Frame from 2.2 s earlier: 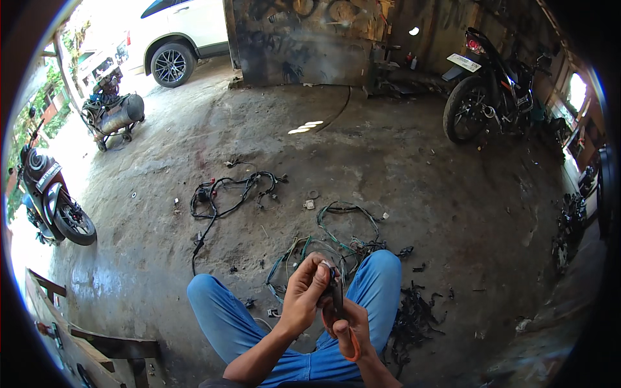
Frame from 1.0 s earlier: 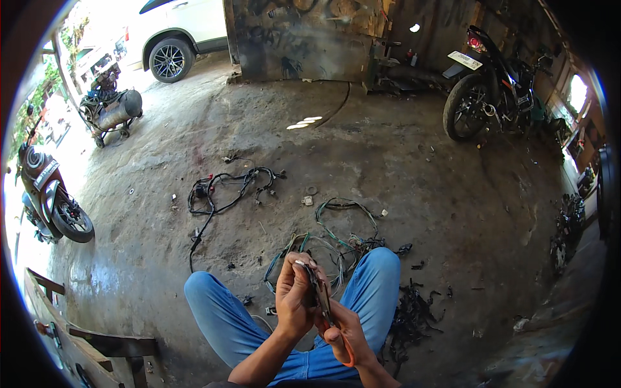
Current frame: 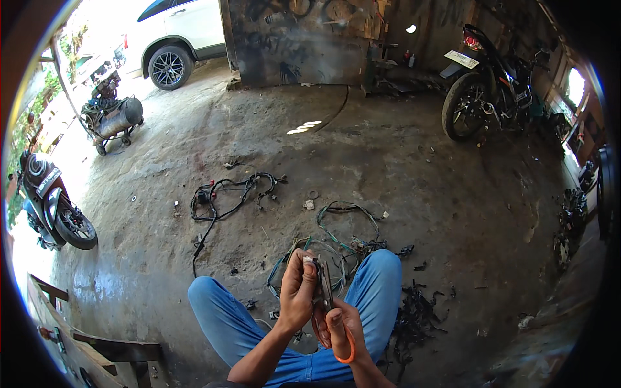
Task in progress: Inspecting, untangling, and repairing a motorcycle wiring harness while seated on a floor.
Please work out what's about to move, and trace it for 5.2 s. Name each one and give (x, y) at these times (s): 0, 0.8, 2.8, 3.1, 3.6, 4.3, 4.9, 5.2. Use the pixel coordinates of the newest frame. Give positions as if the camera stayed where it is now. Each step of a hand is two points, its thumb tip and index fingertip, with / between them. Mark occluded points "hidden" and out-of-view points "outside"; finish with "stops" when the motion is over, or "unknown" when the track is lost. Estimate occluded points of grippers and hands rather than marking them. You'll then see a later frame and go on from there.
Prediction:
orange-handled scissors: (329, 310) hidden hidden hidden hidden (400, 341) stops
multicolored wiring harness with white connectors: (325, 255) (326, 262) (323, 274) (324, 269) (320, 276) (311, 270) stops
short black sleeve piece: hidden (295, 249) (273, 242) hidden hidden hidden hidden hidden
left hand: (310, 262)/(315, 268) (300, 257)/(314, 238) (267, 253)/(278, 238) (320, 253)/(322, 247) (314, 241)/(325, 242) (279, 178)/(294, 190) (194, 160)/(213, 148) (210, 176)/(222, 162)
right hand: (333, 312)/(317, 320) (414, 306)/(424, 306) (353, 237)/(344, 237) (340, 219)/(331, 219) (326, 237)/(319, 230) (444, 288)/(453, 276) (295, 271)/(294, 265) (297, 274)/(299, 265)

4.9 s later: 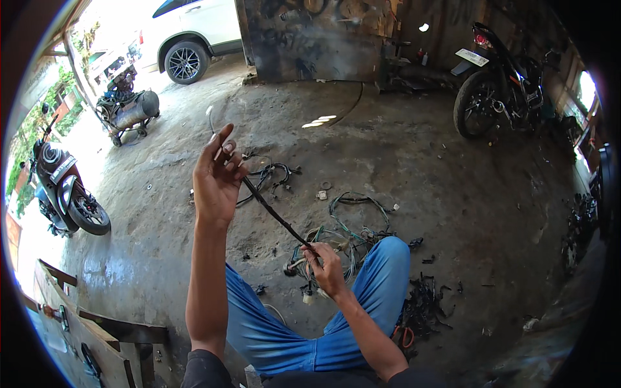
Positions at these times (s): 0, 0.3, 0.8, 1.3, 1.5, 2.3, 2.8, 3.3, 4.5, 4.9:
multicolored wiring harness with white connectors: (318, 250) (319, 248) (311, 255) (310, 260) (308, 255) (313, 253) (313, 262) (311, 259) (316, 258) (311, 258)
left hand: (218, 139)/(234, 130) (231, 156)/(241, 145) (270, 218)/(275, 219) (280, 223)/(279, 229) (286, 222)/(284, 228) (303, 227)/(295, 238) (292, 225)/(287, 237) (288, 223)/(288, 239) (279, 242)/(292, 220) (268, 224)/(279, 209)
right hand: (307, 253)/(306, 248) (308, 255)/(310, 247) (318, 264)/(314, 262) (323, 275)/(316, 275) (315, 270)/(321, 255) (317, 253)/(323, 252) (347, 253)/(342, 254) (308, 270)/(305, 267) (327, 267)/(314, 277) (323, 273)/(312, 280)

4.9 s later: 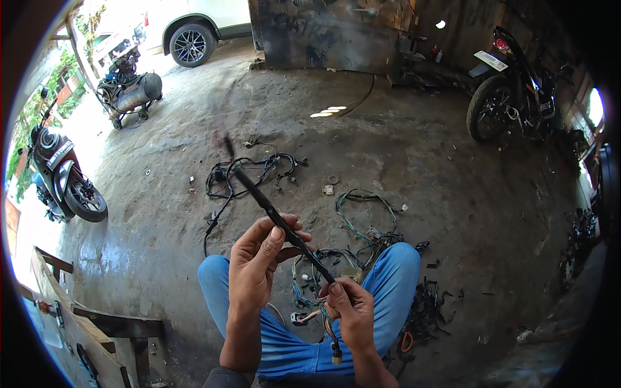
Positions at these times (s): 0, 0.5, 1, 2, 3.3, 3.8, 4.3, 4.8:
multicolored wiring harness with white connectors: (323, 271) (324, 271) (314, 265) (315, 265) (315, 262) (313, 262) (310, 263) (314, 266)
long strip of black tape: hidden hidden hidden hidden hidden hidden (308, 244) (321, 247)
left hand: (277, 234)/(290, 216) (274, 238)/(287, 225) (298, 247)/(302, 238) (303, 247)/(302, 238) (312, 243)/(310, 235) (302, 234)/(297, 224) (297, 229)/(288, 233) (296, 234)/(307, 228)
right hand: (334, 286)/(321, 292) (332, 287)/(324, 285) (317, 263)/(320, 250) (318, 258)/(324, 247) (314, 256)/(320, 248) (310, 262)/(315, 255) (309, 250)/(314, 241) (320, 252)/(324, 245)

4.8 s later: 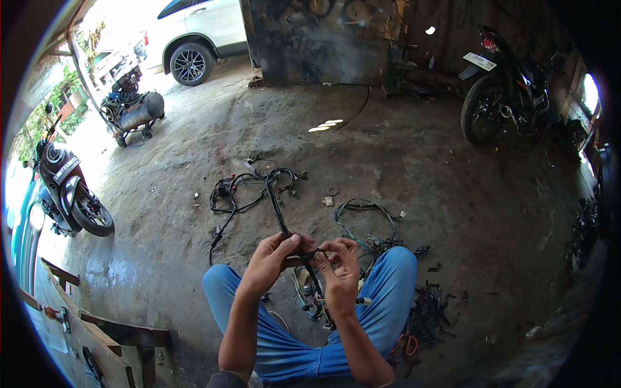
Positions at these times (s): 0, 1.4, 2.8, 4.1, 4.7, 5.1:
long strip of black tape: (316, 251) (304, 263) (327, 237) (310, 236) (307, 232) (272, 265)
left hand: (292, 240)/(303, 235) (288, 223)/(280, 224) (297, 235)/(302, 237) (279, 214)/(281, 222) (282, 215)/(280, 219) (270, 212)/(271, 214)
right hand: (315, 256)/(319, 250) (305, 266)/(308, 261) (352, 231)/(350, 228) (349, 224)/(347, 223) (345, 225)/(342, 226) (278, 294)/(279, 290)

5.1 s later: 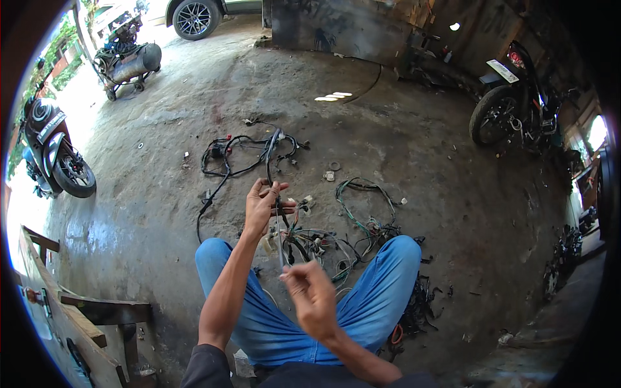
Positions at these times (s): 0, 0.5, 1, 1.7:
multicolored wiring harness with white connectors: (309, 242) (316, 245) (322, 241) (319, 240)
long strip of black tape: (281, 247) (256, 236) (267, 250) (280, 255)
left hand: (276, 183)/(276, 186) (287, 185)/(287, 184) (311, 218)/(308, 213) (312, 221)/(313, 220)
right hand: (286, 281)/(288, 277) (347, 338)/(346, 328) (314, 227)/(318, 217) (326, 223)/(321, 228)

